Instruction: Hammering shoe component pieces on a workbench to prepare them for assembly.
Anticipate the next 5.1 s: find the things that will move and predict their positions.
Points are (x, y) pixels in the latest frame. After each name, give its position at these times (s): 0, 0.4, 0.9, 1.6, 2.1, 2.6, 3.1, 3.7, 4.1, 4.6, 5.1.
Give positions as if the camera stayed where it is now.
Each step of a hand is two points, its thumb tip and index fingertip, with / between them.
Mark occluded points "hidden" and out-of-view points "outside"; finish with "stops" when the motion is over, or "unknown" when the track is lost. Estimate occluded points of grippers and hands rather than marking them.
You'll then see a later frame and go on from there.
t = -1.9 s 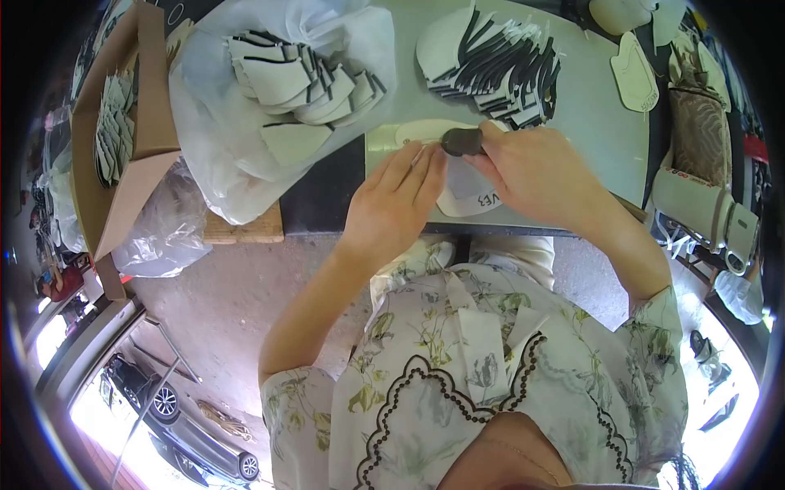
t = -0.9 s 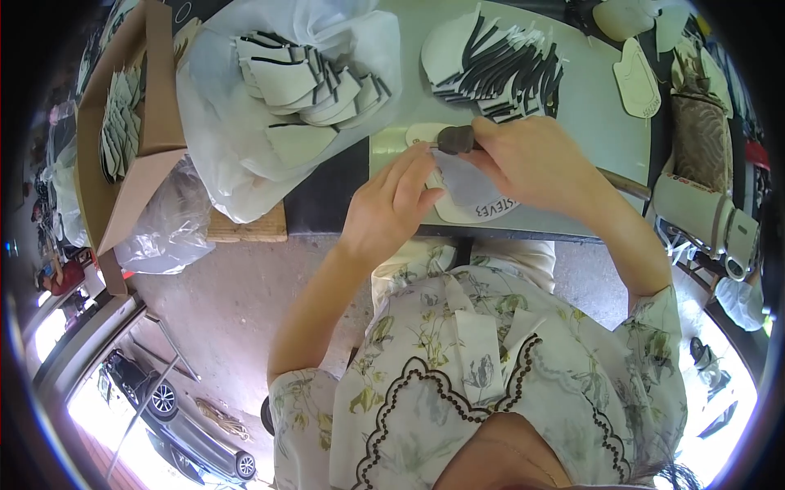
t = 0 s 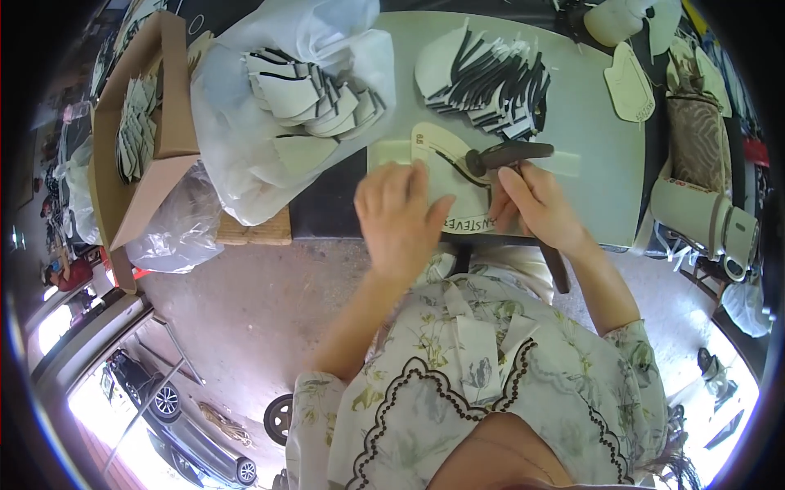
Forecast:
dark cobbler's hammer: (510, 160) (506, 156) (504, 151) (495, 146) (519, 137) (518, 138) (504, 148) (488, 146) (510, 185) (502, 190) (501, 183)
cream template with black lettering: (455, 183) (455, 183) (455, 183) (455, 183) (455, 183) (455, 183) (455, 183) (446, 189) (448, 192) stops
white shoe piece with black trim: (451, 187) (451, 186) (409, 174) (274, 89) stops
white shoe piece with black trim: (435, 61) (435, 61) (435, 61) (420, 60) (444, 183) (447, 180) (448, 182) (443, 192) (446, 194) stops
left hand: (428, 193)/(418, 161) (436, 190)/(424, 165) (381, 157)/(368, 148) (411, 69)/(405, 38) (447, 186)/(422, 198) (450, 183)/(409, 198) (452, 184)/(420, 194) (442, 202)/(421, 208) (443, 203)/(427, 217) (447, 212)/(432, 200) (446, 194)/(451, 171)
right hand: (503, 174)/(503, 196) (495, 167)/(493, 186) (494, 160)/(492, 176) (488, 161)/(486, 179) (510, 146)/(504, 168) (507, 148)/(504, 170) (497, 159)/(493, 174) (480, 161)/(481, 169) (508, 194)/(523, 189) (505, 202)/(523, 201) (504, 195)/(523, 191)

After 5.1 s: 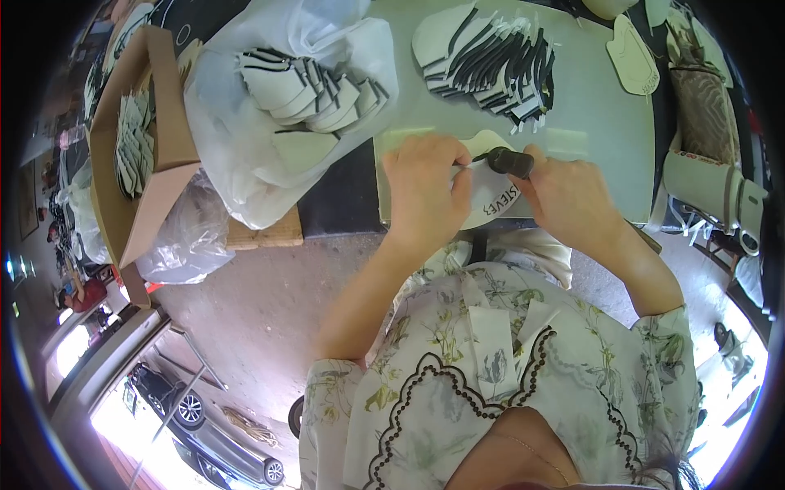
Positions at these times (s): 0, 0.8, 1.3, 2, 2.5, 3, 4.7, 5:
dark cobbler's hammer: (516, 164) (512, 171) (505, 167) (502, 176) (502, 166) (485, 173) (452, 169) (500, 181)
left hand: (460, 179)/(465, 154) (459, 184)/(475, 168) (451, 184)/(467, 168) (445, 191)/(453, 169) (455, 207)/(451, 173) (426, 186)/(422, 155) (433, 196)/(410, 171) (416, 176)/(413, 145)
right hand: (520, 177)/(539, 171) (520, 178)/(541, 174) (509, 181)/(531, 173) (502, 186)/(524, 178) (501, 184)/(516, 172) (490, 184)/(510, 174) (461, 177)/(480, 161) (509, 199)/(523, 183)

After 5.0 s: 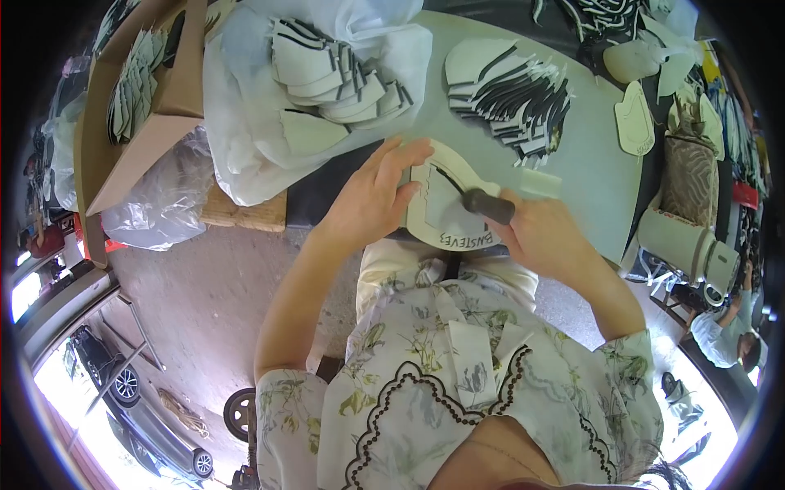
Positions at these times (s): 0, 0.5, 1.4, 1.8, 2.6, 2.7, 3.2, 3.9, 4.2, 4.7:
dark cobbler's hammer: (493, 208) (492, 218) (515, 171) (513, 160) (502, 133) (502, 136) (491, 152) (507, 134) (497, 198) (497, 198)
white shoe piece with black trim: (448, 205) (443, 201) (460, 205) (324, 50) (304, 54) stops
white shoe piece with black trim: (470, 60) (470, 60) (470, 60) (470, 60) (452, 184) (449, 182) (451, 190) (455, 201) stops
left hand: (414, 188)/(421, 157) (419, 164)/(444, 147) (448, 200)/(454, 202) (334, 45)/(321, 6) (440, 186)/(423, 178) (442, 187)/(424, 180) (444, 188)/(425, 180) (446, 212)/(430, 224) (444, 204)/(435, 190) (459, 195)/(465, 183)
right hand: (499, 226)/(514, 214) (499, 229)/(510, 219) (502, 178)/(499, 196) (501, 170)/(498, 188) (497, 145)/(492, 172) (498, 147)/(490, 171) (490, 163)/(483, 175) (504, 150)/(509, 160) (496, 214)/(515, 214) (501, 217)/(522, 216)

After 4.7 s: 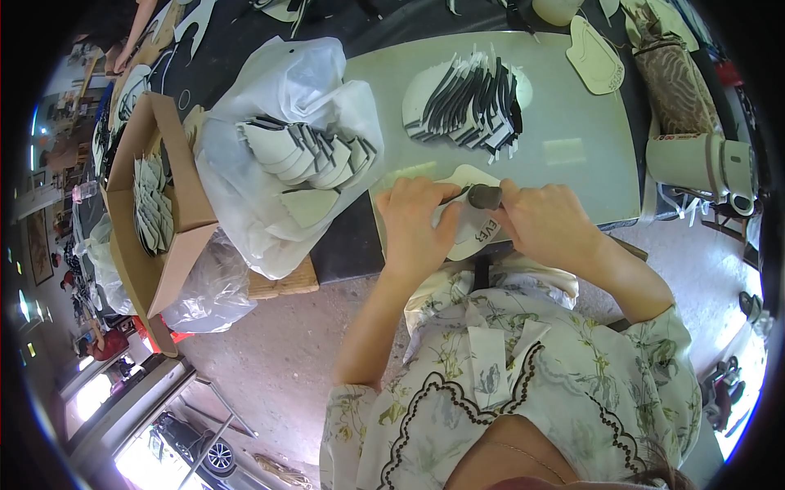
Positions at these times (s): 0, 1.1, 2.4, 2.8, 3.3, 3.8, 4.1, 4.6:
dark cobbler's hammer: (489, 197) (489, 185) (455, 199) (458, 203) (454, 205) (437, 208) (442, 177) (450, 199)
left hand: (454, 208)/(454, 196) (441, 220)/(449, 203) (441, 232)/(431, 213) (441, 239)/(429, 221) (424, 233)/(419, 217) (422, 241)/(420, 226) (421, 242)/(420, 230) (418, 227)/(395, 216)
right hand: (499, 214)/(520, 205) (492, 200)/(511, 187) (462, 210)/(484, 196) (465, 217)/(488, 204) (461, 216)/(483, 203) (447, 214)/(468, 200) (440, 210)/(464, 192) (459, 217)/(474, 196)

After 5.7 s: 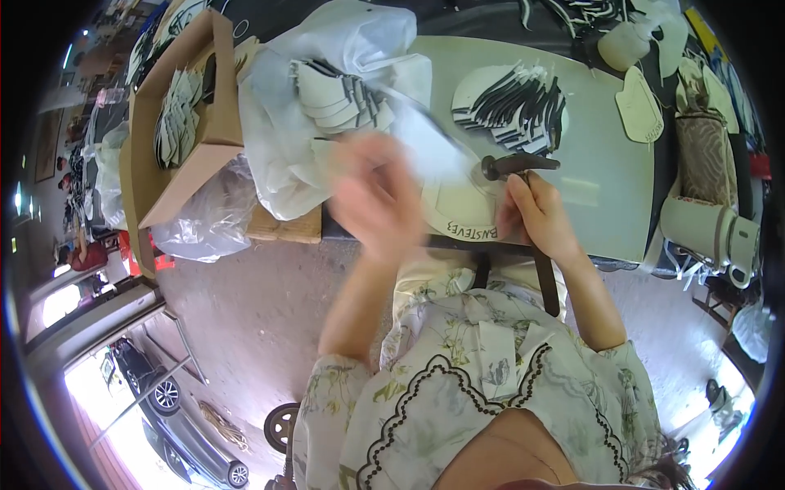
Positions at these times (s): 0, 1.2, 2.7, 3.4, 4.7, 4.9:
dark cobbler's hammer: (521, 168) (526, 158) (496, 176) (533, 170) (514, 188) (507, 195)
white shoe piece with black trim: (422, 145) (313, 91) stops
white shoe piece with black trim: (471, 88) (432, 82) (462, 203) (462, 210) (470, 210) (469, 209)
left hand: (397, 154)/(382, 147) (450, 99)/(447, 86) (454, 203)/(439, 197) (457, 223)/(443, 237) (462, 209)/(477, 199) (463, 210)/(477, 200)
right hand: (509, 178)/(508, 198) (519, 169)/(519, 193) (491, 195)/(497, 204) (522, 190)/(535, 188) (516, 201)/(537, 203) (510, 208)/(534, 206)

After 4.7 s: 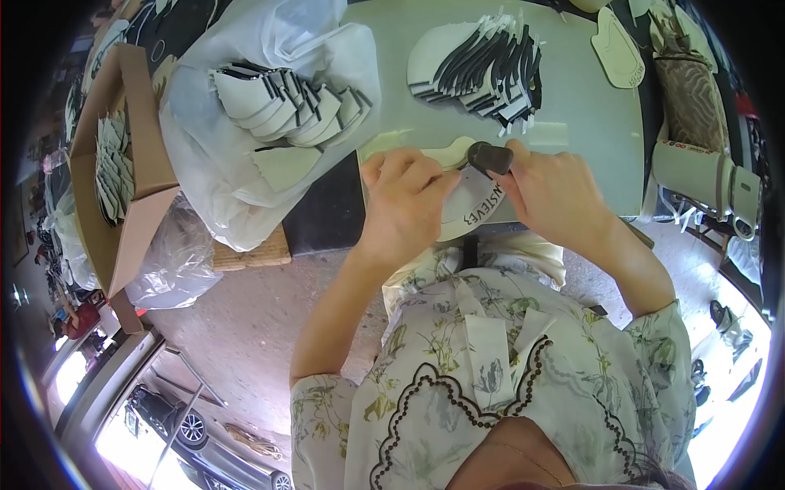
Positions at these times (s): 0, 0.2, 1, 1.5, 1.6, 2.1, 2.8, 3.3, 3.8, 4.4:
dark cobbler's hammer: (495, 159) (489, 169) (481, 184) (477, 185) (472, 181) (483, 178) (462, 182) (427, 175) (433, 173) (453, 135)
cream template with black lettering: (450, 189) (447, 187) (442, 189) (435, 189) (437, 186) (435, 185) (437, 181) (432, 181) (430, 189) (434, 190)
white shoe piece with black trim: (450, 194) (448, 193) (443, 196) (439, 197) (440, 194) (442, 195) (438, 194) (434, 193) (431, 199) (437, 197)
left hand: (439, 191)/(455, 179) (441, 193)/(455, 180) (419, 196)/(434, 175) (427, 212)/(426, 183) (438, 218)/(428, 185) (446, 222)/(425, 188) (436, 222)/(415, 194) (435, 222)/(415, 201) (425, 222)/(409, 211) (400, 203)/(405, 182)
right hand: (500, 173)/(525, 172) (495, 183)/(521, 176) (486, 193)/(507, 184) (480, 198)/(496, 184) (482, 194)/(497, 181) (482, 194)/(494, 176) (469, 195)/(487, 179) (438, 185)/(461, 169) (434, 177)/(457, 161) (446, 153)/(468, 169)

